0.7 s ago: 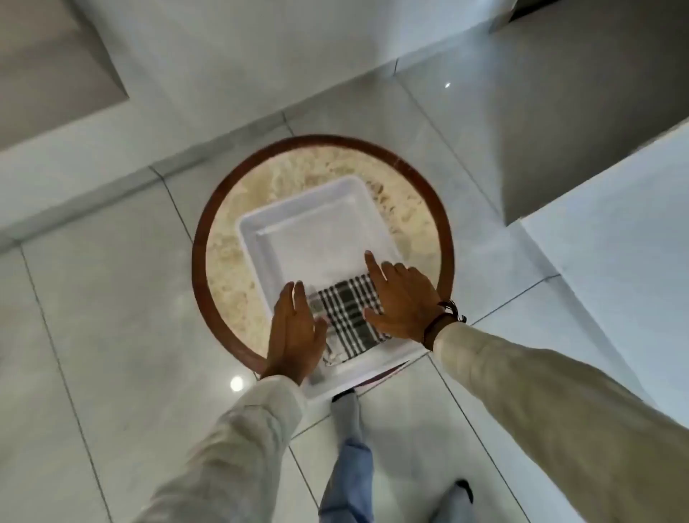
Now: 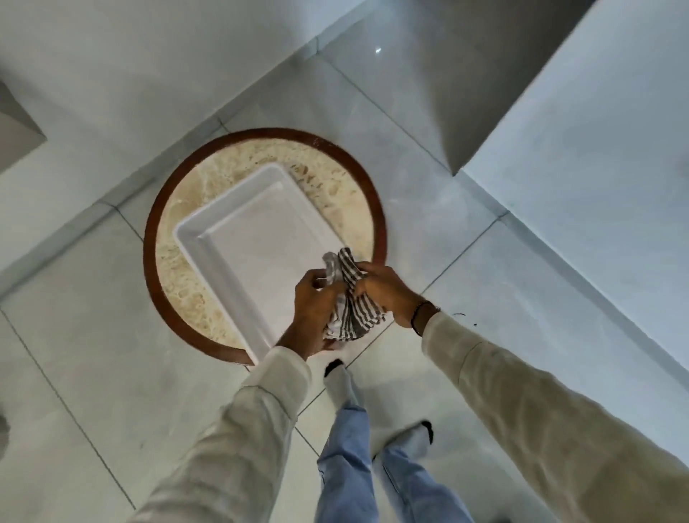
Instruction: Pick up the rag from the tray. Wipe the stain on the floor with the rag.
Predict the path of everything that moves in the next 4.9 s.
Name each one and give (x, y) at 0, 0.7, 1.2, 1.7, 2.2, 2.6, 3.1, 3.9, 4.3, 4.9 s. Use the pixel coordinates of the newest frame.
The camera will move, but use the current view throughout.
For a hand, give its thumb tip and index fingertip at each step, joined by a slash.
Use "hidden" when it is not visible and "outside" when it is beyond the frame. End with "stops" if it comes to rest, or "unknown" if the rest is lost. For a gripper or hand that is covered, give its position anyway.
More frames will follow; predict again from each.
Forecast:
black and white checked rag: (350, 297) (532, 374) (472, 350) (473, 342) (465, 341) (459, 330) (486, 327) (472, 326) (457, 327) (456, 339)
left hand: (341, 291)/(336, 283) (477, 347)/(473, 327) (434, 328)/(433, 310) stops
right hand: (360, 295)/(345, 279) (544, 370)/(537, 367) (462, 354)/(479, 349) (458, 344)/(475, 336) (450, 345)/(463, 330) (449, 335)/(457, 319) (478, 328)/(490, 319) (464, 329)/(474, 319) (448, 332)/(456, 318) (450, 339)/(457, 328)

